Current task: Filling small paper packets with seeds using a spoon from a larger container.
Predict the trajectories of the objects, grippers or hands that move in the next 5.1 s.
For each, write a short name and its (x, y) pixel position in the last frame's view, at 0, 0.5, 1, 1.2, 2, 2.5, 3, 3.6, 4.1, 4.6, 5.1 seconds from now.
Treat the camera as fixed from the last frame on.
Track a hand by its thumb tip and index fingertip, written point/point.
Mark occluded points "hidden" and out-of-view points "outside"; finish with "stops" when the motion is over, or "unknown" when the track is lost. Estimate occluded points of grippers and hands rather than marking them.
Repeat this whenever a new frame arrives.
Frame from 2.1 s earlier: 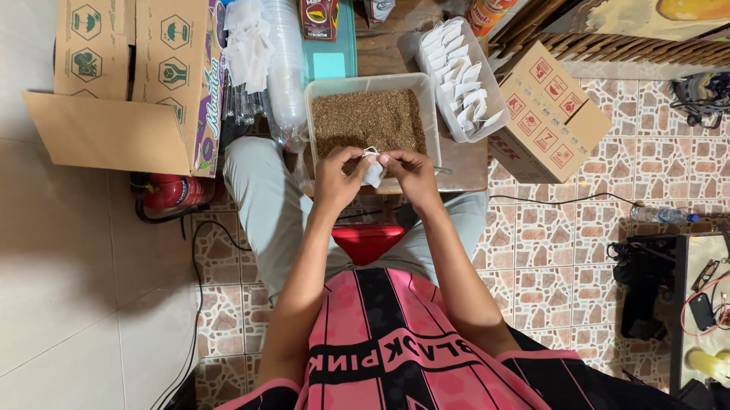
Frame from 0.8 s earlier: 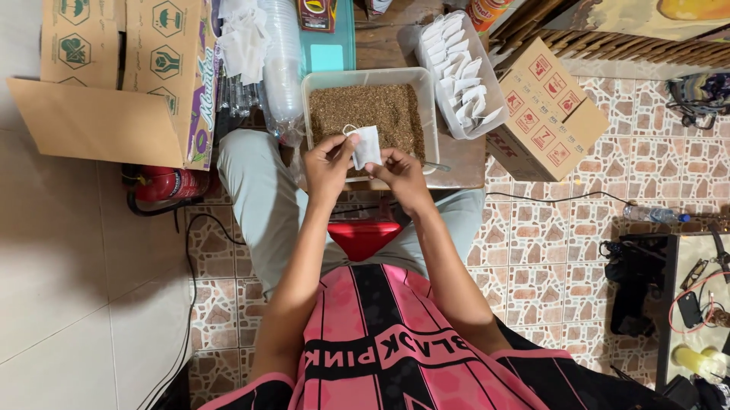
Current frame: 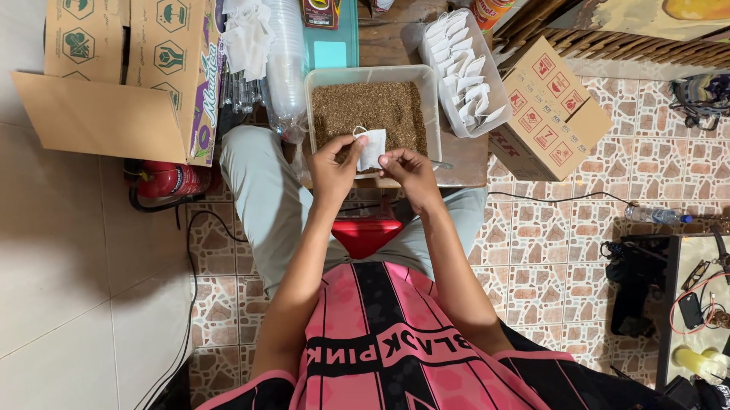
white paper packet with string: (371, 149) (370, 143) (372, 142) (373, 145) (370, 157) (446, 121) (489, 119) (483, 96) hidden hidden hidden
left hand: (366, 138)/(362, 139) (363, 139)/(364, 139) (366, 143)/(366, 141) (365, 142)/(365, 141) (372, 147)/(364, 147) (357, 150)/(358, 136) (352, 156)/(363, 146) (355, 156)/(363, 147) (449, 116)/(454, 94) (471, 113)/(475, 108) (489, 118)/(491, 79)
right hand: (381, 161)/(382, 157) (389, 157)/(414, 115) (384, 153)/(400, 122) (377, 157)/(410, 114) (378, 156)/(379, 151) (465, 121)/(459, 114) (502, 119)/(501, 111) (496, 97)/(482, 84) (490, 89)/(484, 88) (479, 85)/(477, 83) (491, 85)/(488, 80)

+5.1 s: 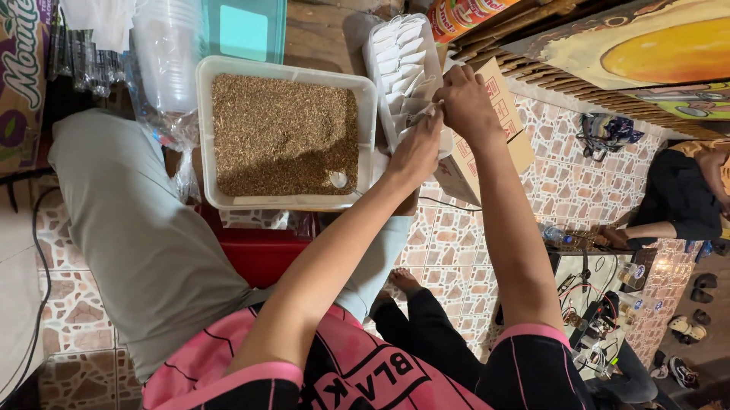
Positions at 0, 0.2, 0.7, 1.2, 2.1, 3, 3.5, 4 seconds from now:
left hand: (432, 147)/(441, 105) (420, 111)/(421, 115) (412, 114)/(418, 110) (406, 98)/(420, 89) (397, 88)/(401, 80) (389, 86)/(400, 82) (402, 130)/(408, 130) (398, 139)/(400, 134)
right hand: (439, 107)/(438, 100) (443, 87)/(425, 88) (432, 89)/(433, 68) (434, 87)/(426, 65) (426, 76)/(435, 79) (422, 135)/(421, 116) (441, 140)/(446, 137) (436, 144)/(438, 139)

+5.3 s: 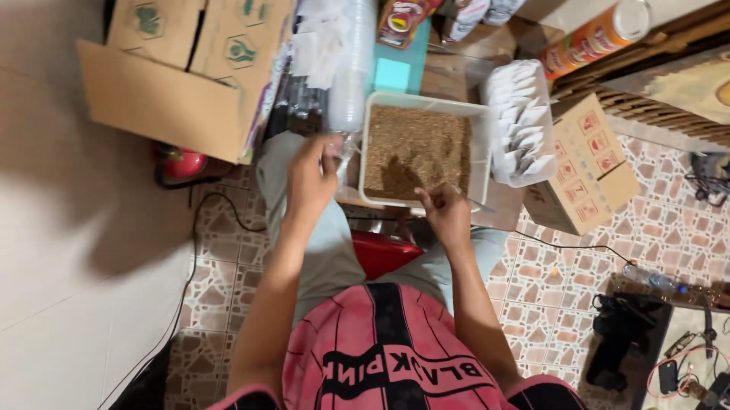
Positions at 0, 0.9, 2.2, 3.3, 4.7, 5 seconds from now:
white paper packet with string: hidden (294, 68) (406, 226) (402, 212) (378, 187) (376, 187)
small clear plastic spoon: (470, 200) (470, 200) (470, 200) (470, 200) (437, 200) (430, 194)
left hand: (328, 150)/(340, 140) (288, 92)/(291, 90) (410, 224)/(418, 208) (393, 210)/(403, 199) (371, 194)/(379, 185) (373, 193)/(377, 184)
right hand: (418, 193)/(432, 201) (435, 203)/(439, 221) (399, 217)/(408, 209) (413, 213)/(410, 215) (452, 192)/(448, 197) (446, 188)/(439, 194)

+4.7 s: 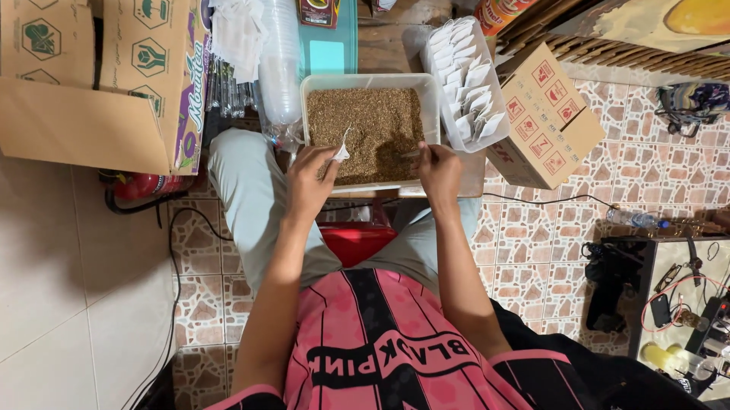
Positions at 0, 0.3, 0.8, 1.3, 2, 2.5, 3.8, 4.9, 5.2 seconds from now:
white paper packet with string: (341, 153) (339, 153) (348, 151) (355, 150) (360, 159) (355, 155) (337, 150) stops
small clear plastic spoon: (411, 155) (401, 150) (406, 141) (397, 142) (396, 144) (393, 145) (393, 146) (377, 142) (356, 150)
left hand: (336, 161)/(341, 150) (339, 160)/(340, 150) (346, 158)/(348, 144) (356, 156)/(359, 140) (365, 167)/(367, 130) (364, 164)/(368, 117) (356, 152)/(332, 110) (351, 160)/(336, 110) (356, 157)/(329, 105)
right hand: (423, 144)/(421, 150) (417, 141)/(411, 148) (440, 129)/(429, 137) (426, 129)/(415, 136) (424, 128)/(415, 137) (420, 130)/(411, 138) (408, 136)/(404, 141) (397, 129)/(392, 130) (358, 150)/(356, 143)

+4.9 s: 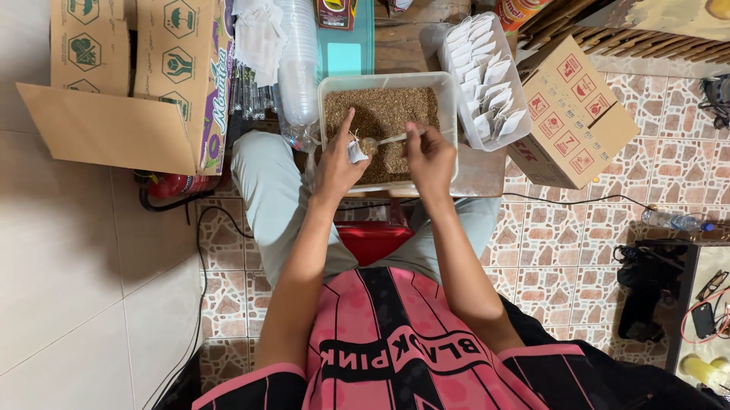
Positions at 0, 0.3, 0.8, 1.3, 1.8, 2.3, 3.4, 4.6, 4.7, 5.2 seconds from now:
small clear plastic spoon: (390, 140) (367, 149) (388, 147) (407, 138) (392, 134) (379, 141) (376, 144) (397, 157) (401, 154) (399, 135)
right hand: (410, 126)/(405, 128) (370, 148)/(368, 141) (402, 135)/(400, 137) (433, 127)/(424, 131) (421, 119)/(412, 123) (394, 127)/(390, 130) (390, 137)/(387, 135) (405, 147)/(407, 150) (411, 144)/(411, 146) (429, 125)/(421, 125)

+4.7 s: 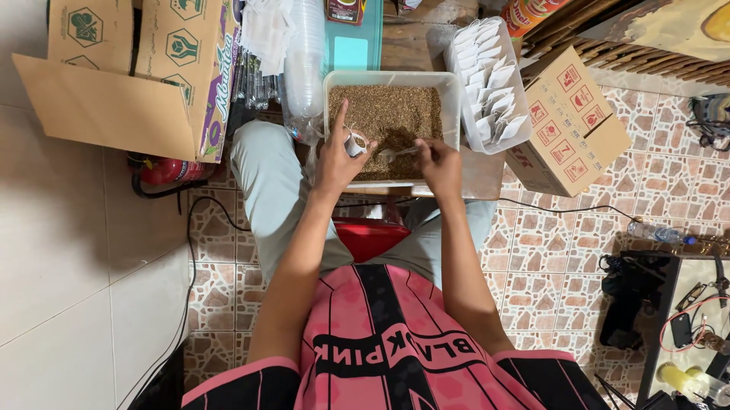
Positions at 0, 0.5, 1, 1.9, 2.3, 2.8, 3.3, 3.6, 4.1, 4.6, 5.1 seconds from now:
white paper packet with string: (355, 143) (357, 144) (357, 145) (374, 144) (391, 142) (392, 149) (392, 150) (389, 151) (391, 152) (376, 154) (352, 149)
small clear plastic spoon: (405, 151) (408, 131) (394, 134) (467, 167) stops
left hand: (375, 146)/(344, 101) (372, 148)/(347, 100) (369, 150)/(346, 101) (389, 148)/(359, 100) (394, 163)/(356, 102) (382, 143)/(381, 143) (382, 149)/(381, 148) (385, 147)/(384, 146) (381, 152)/(380, 149) (402, 174)/(377, 113) (375, 153)/(366, 130)
right hand: (415, 142)/(414, 145) (435, 124)/(427, 124) (414, 128)/(409, 128) (386, 157)/(395, 152) (403, 142)/(407, 142) (405, 146)/(409, 151) (405, 144)/(412, 145) (398, 149)/(404, 150) (411, 146)/(411, 149) (391, 157)/(395, 160) (442, 165)/(449, 159)

